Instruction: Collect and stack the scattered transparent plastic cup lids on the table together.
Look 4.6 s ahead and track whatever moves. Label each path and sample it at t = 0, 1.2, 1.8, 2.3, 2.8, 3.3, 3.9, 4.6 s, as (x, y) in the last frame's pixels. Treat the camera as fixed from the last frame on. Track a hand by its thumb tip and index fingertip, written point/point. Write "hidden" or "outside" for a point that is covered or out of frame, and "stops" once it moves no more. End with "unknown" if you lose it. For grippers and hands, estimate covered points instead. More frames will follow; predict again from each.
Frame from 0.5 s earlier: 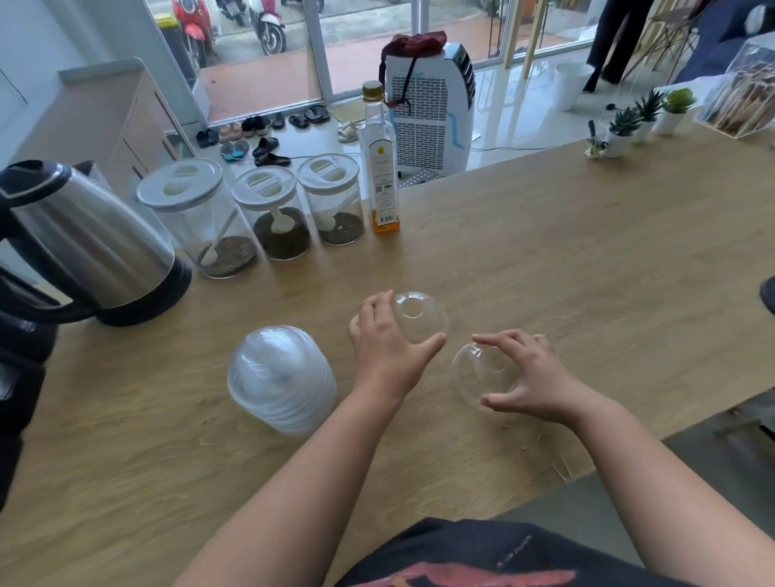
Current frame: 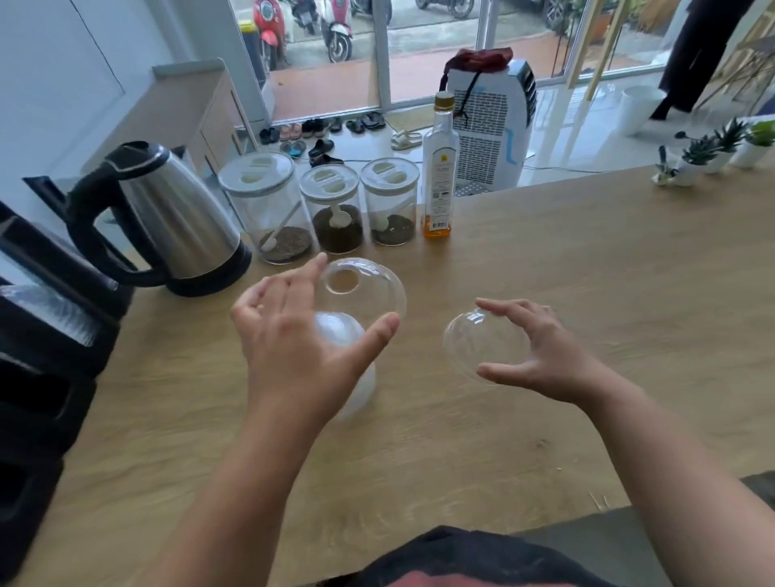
clear plastic dome lid: (361, 295) (328, 341) (318, 344) hidden hidden hidden hidden hidden
clear plastic dome lid: (484, 345) (407, 324) (359, 292) (320, 344) (318, 339) hidden hidden hidden
stack of clear plastic dome lids: (343, 363) (343, 363) (343, 363) (343, 363) (343, 363) (343, 363) (324, 355) (321, 361)
left hand: (394, 319)/(323, 255) (357, 349)/(301, 300) (302, 354)/(268, 299) (266, 355)/(285, 345) (296, 356)/(313, 346) (266, 352)/(304, 349) (274, 334)/(321, 337) (268, 336)/(323, 343)
right hand: (482, 372)/(476, 300) (408, 352)/(395, 272) (363, 335)/(359, 250) (315, 381)/(301, 305) (316, 377)/(304, 300) (356, 297)/(364, 286) (345, 316)/(349, 322) (340, 320)/(339, 337)

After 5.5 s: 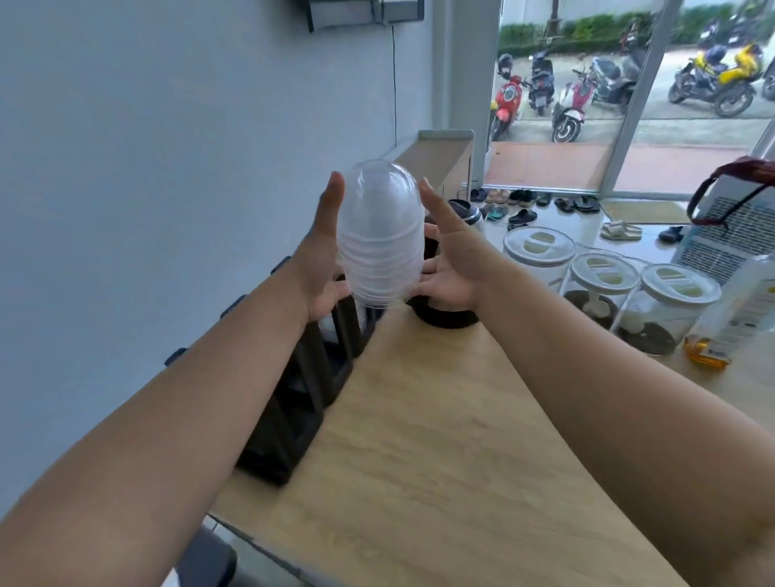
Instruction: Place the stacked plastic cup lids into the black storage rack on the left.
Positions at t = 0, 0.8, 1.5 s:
stack of clear plastic dome lids: (380, 235) (302, 203) (312, 226)
left hand: (341, 179)/(379, 209) (273, 146)/(296, 187) (281, 177)/(317, 213)
right hand: (413, 185)/(396, 229) (328, 168)/(318, 205) (330, 195)/(324, 228)

